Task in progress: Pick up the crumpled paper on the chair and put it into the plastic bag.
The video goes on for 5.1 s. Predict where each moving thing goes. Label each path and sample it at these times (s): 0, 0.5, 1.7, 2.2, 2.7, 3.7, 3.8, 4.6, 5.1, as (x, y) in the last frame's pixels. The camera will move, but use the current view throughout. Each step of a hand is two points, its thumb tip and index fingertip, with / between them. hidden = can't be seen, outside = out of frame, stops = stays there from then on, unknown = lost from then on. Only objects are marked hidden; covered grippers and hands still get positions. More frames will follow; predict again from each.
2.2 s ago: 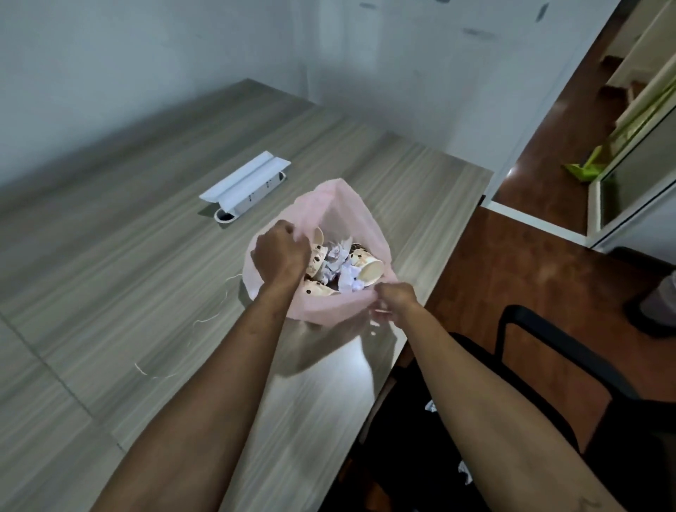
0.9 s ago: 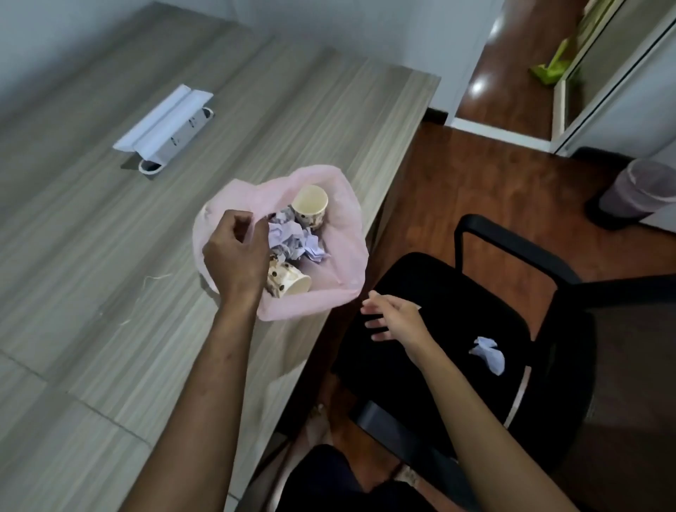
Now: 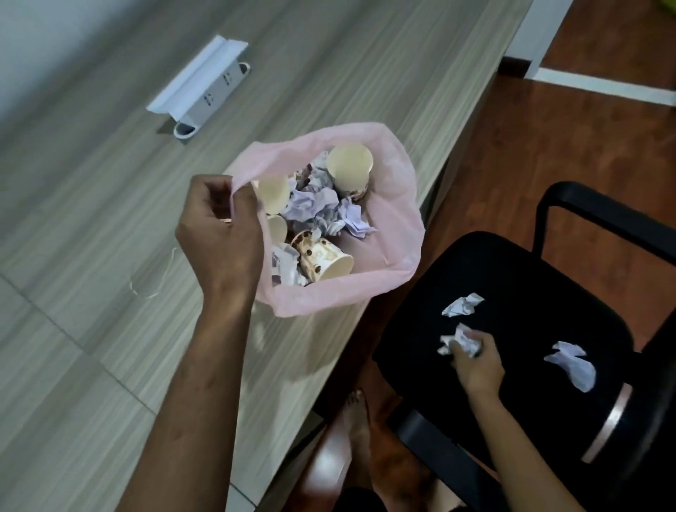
pink plastic bag: (325, 220) (320, 207) (317, 208) (303, 199) (325, 206) (354, 226) (355, 224) stops
crumpled white paper: (463, 305) (463, 305) (426, 325) (389, 169) hidden hidden hidden hidden hidden
crumpled white paper: (573, 365) (573, 365) (573, 365) (573, 365) (573, 365) (573, 365) (573, 365) (538, 355) (513, 342)
left hand: (240, 185)/(240, 191) (238, 164)/(238, 171) (268, 183)/(267, 193) (202, 132)/(204, 137) (240, 140)/(240, 141) (343, 188)/(337, 192) (351, 192)/(344, 196) (350, 197)/(345, 206) (341, 184)/(338, 193)
right hand: (452, 342)/(463, 335) (315, 221)/(307, 218) (430, 324)/(435, 321) (395, 171)/(413, 169) (403, 247)/(422, 233) (498, 330)/(505, 333) (510, 341)/(530, 336) (530, 356)/(553, 358) (493, 339)/(517, 350)

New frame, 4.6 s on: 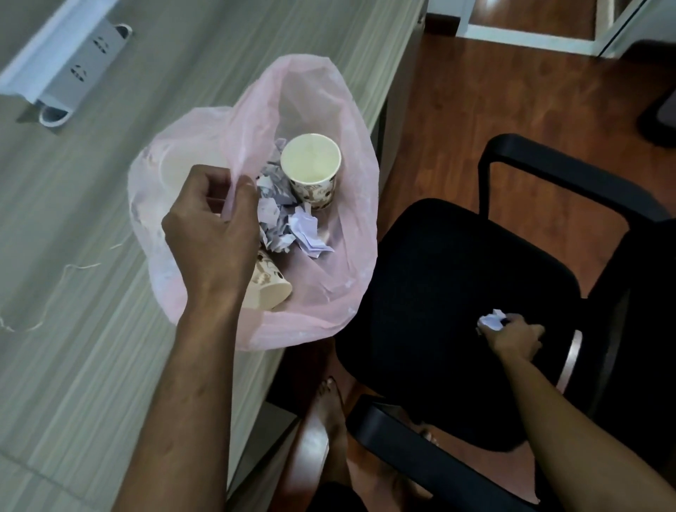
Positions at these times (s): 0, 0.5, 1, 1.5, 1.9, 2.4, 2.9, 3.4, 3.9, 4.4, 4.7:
pink plastic bag: (269, 206) (264, 206) (248, 201) (228, 201) (38, 87) (157, 191) (175, 198) stops
black office chair: (518, 338) (518, 338) (518, 338) (518, 338) (518, 338) (518, 338) (518, 338) (518, 338) (583, 339) (547, 330) (499, 311)
crumpled white paper: (493, 321) (465, 317) hidden hidden hidden hidden hidden hidden hidden hidden hidden
left hand: (242, 174)/(240, 187) (220, 157)/(221, 170) (56, 62)/(66, 68) outside outside outside (42, 90)/outside unknown
right hand: (487, 321)/(508, 319) (447, 313)/(473, 319) (347, 180)/(382, 149) (357, 230)/(361, 240) outside (279, 153)/(294, 142) (385, 155)/(408, 126) outside outside outside outside

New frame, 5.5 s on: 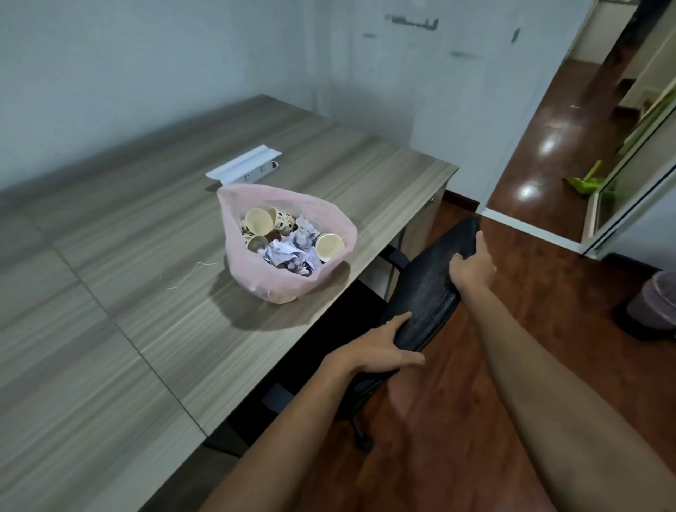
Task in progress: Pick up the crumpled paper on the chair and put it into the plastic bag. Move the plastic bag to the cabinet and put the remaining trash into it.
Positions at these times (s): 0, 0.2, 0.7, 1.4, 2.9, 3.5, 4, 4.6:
pink plastic bag: (285, 242) (285, 242) (285, 242) (291, 237) (621, 142) outside outside outside
black office chair: (386, 317) (387, 313) (376, 333) (397, 334) hidden hidden hidden hidden
left hand: (423, 363)/(410, 313) (421, 358)/(411, 310) (424, 361)/(401, 309) (256, 237)/(234, 246) (578, 100)/(575, 110) outside outside outside
right hand: (461, 256)/(484, 233) (462, 253)/(485, 231) (433, 254)/(465, 225) (347, 237)/(362, 238) outside outside outside outside

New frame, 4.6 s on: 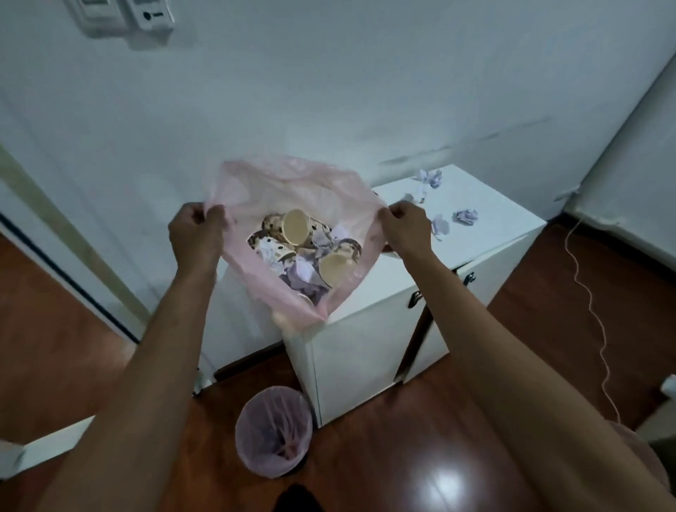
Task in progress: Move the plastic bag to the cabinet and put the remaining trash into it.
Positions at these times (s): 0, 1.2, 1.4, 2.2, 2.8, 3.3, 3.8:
pink plastic bag: (298, 241) (365, 212) (372, 221) (378, 212) (361, 218) (365, 210) (370, 206)
patterned paper cup: hidden (405, 230) (402, 229) (387, 155) (386, 180) stops
patterned paper cup: (351, 219) (351, 219) (351, 219) (351, 219) (351, 219) (354, 193) (360, 154)
left hand: (219, 211)/(221, 216) (288, 197)/(287, 203) (291, 214)/(289, 218) (294, 198)/(288, 202) (261, 203)/(252, 209) (272, 197)/(269, 201) (290, 182)/(285, 186)
right hand: (385, 213)/(382, 219) (398, 248)/(398, 233) (406, 234)/(393, 225) (364, 178)/(357, 159) (368, 178)/(366, 177) (361, 212)/(356, 206) (372, 157)/(374, 141)

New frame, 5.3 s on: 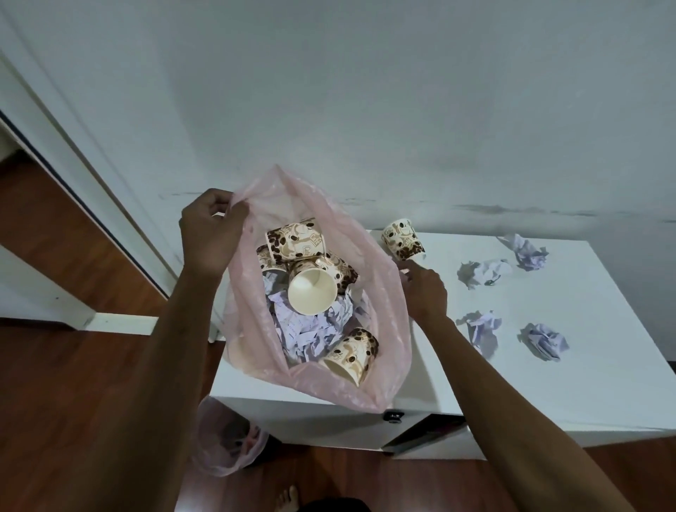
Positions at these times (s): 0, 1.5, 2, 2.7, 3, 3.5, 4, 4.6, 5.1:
pink plastic bag: (317, 296) (320, 291) (311, 292) (333, 247) (352, 246) (380, 266) (383, 271) (388, 266) (380, 265)
patterned paper cup: (404, 241) (409, 217) (311, 294) (392, 317) stops
crumpled white paper: (482, 327) (482, 327) (482, 327) (482, 327) (482, 327) (482, 327) (480, 261) (403, 282) (403, 282)
crumpled white paper: (487, 272) (487, 272) (487, 272) (487, 272) (487, 272) (487, 272) hidden hidden (488, 249)
left hand: (240, 203)/(242, 203) (269, 191)/(270, 195) (248, 189)/(251, 190) (252, 177)/(252, 180) (265, 181)/(265, 180) (320, 214)/(308, 210) (322, 234)/(317, 218) (340, 211)/(339, 194) (329, 208)/(329, 195)
right hand: (400, 275)/(399, 265) (404, 230)/(426, 215) (320, 325)/(327, 279) (437, 225)/(428, 224) (457, 229)/(458, 241) (471, 321)/(488, 308) (479, 267)/(489, 253) (477, 250)/(482, 239) (474, 248)/(486, 241)

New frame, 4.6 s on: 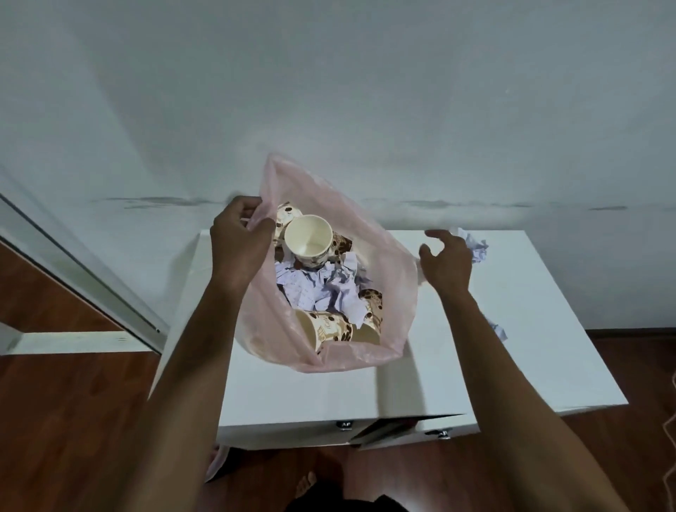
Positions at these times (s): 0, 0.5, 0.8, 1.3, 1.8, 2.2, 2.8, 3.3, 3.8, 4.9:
pink plastic bag: (325, 274) (317, 274) (315, 271) (325, 275) (342, 278) (341, 276) (329, 275) (343, 275) (342, 272) (331, 273)
crumpled white paper: hidden (429, 248) (368, 216) (331, 277) hidden hidden hidden hidden hidden hidden
crumpled white paper: (497, 331) (497, 331) (497, 331) (497, 331) (463, 323) (447, 263) (366, 274) stops
crumpled white paper: (474, 247) (474, 247) (474, 247) (474, 247) (474, 247) (474, 247) (474, 247) (474, 247) hidden (428, 307)
left hand: (269, 219)/(267, 201) (257, 216)/(256, 202) (257, 211)/(257, 198) (277, 213)/(277, 203) (304, 217)/(305, 205) (297, 216)/(298, 203) (284, 216)/(284, 208) (297, 214)/(298, 204) (296, 211)/(297, 202) (271, 213)/(274, 206)
right hand: (419, 249)/(424, 237) (414, 248)/(427, 240) (356, 225)/(383, 206) (397, 239)/(399, 238) (462, 335)/(454, 317) (436, 256)/(456, 252) (390, 249)/(387, 244) (438, 256)/(439, 248) (448, 256)/(461, 235) (412, 286)/(417, 289)

